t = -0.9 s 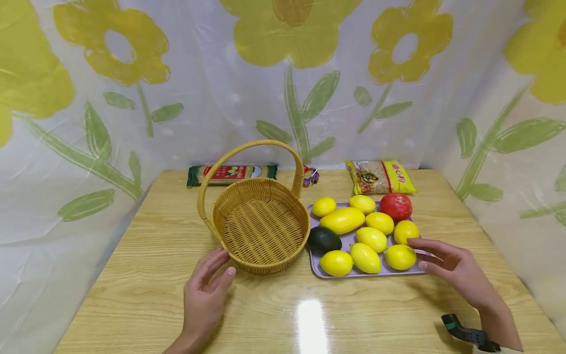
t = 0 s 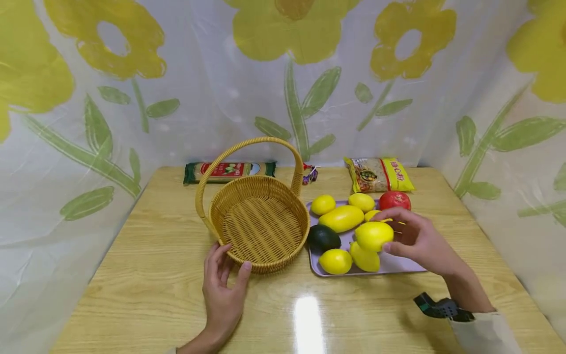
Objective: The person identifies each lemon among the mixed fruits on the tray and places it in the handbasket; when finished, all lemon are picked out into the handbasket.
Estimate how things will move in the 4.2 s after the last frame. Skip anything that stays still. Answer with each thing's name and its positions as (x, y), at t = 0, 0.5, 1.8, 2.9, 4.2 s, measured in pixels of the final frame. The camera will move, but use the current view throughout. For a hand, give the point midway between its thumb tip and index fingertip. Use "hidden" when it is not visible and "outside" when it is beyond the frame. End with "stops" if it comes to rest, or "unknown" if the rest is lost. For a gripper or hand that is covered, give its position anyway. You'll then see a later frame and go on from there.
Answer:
yellow lemon: (374, 235) (281, 241) (246, 216) stops
yellow lemon: (405, 231) (405, 231) (403, 233) (294, 237) (243, 233)
right hand: (369, 233) (272, 239) (397, 231) (290, 233) (376, 231)

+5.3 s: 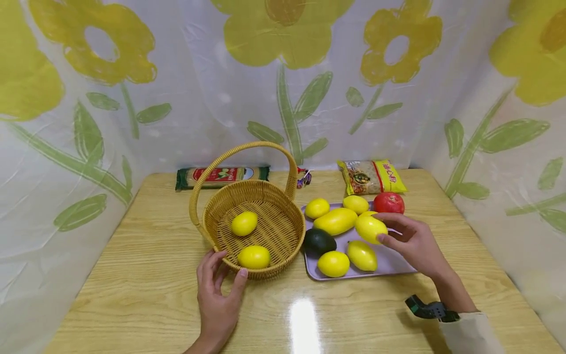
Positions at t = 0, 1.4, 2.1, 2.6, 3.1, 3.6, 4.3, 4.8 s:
yellow lemon: (371, 229) (252, 235) stops
yellow lemon: (362, 256) hidden (373, 246) (371, 251) (363, 240) (290, 238) (266, 255) (266, 255)
right hand: (365, 228) (345, 236) (374, 238) (367, 246) (360, 236) (283, 236) (287, 240) (366, 214)

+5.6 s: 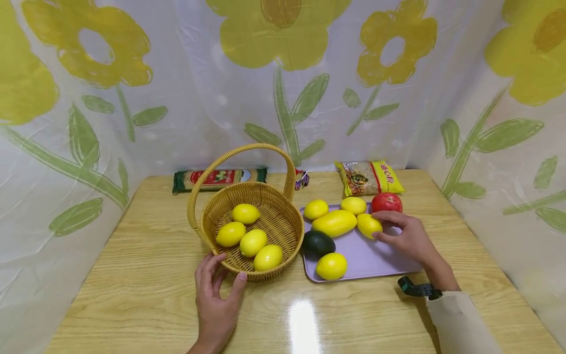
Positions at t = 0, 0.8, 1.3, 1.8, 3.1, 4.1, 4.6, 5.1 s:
yellow lemon: (370, 226) (340, 230) (285, 244) (262, 259) (240, 257) stops
yellow lemon: (332, 266) (332, 266) (332, 266) (332, 266) (332, 265) (288, 234) (268, 258) (268, 257)
right hand: (365, 224) (338, 225) (277, 237) (257, 249) (331, 260) (280, 231) (263, 247) (335, 198)

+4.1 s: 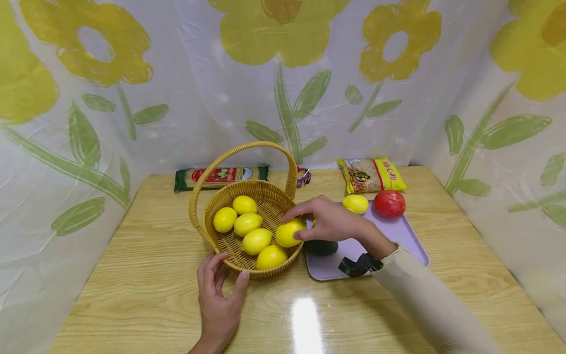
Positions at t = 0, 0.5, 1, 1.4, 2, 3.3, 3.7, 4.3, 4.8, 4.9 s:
yellow lemon: (290, 233) (270, 256) stops
yellow lemon: (356, 204) (356, 204) (356, 204) (355, 203) (345, 198) (280, 215) stops
yellow lemon: (317, 207) (317, 207) (317, 207) (317, 207) (317, 207) (317, 207) (317, 208) (314, 209) (315, 204) (308, 213)
right hand: (281, 229) (264, 245) (337, 196) (346, 199) (337, 197) (320, 198) (315, 203) (310, 205) (311, 200) (303, 208)

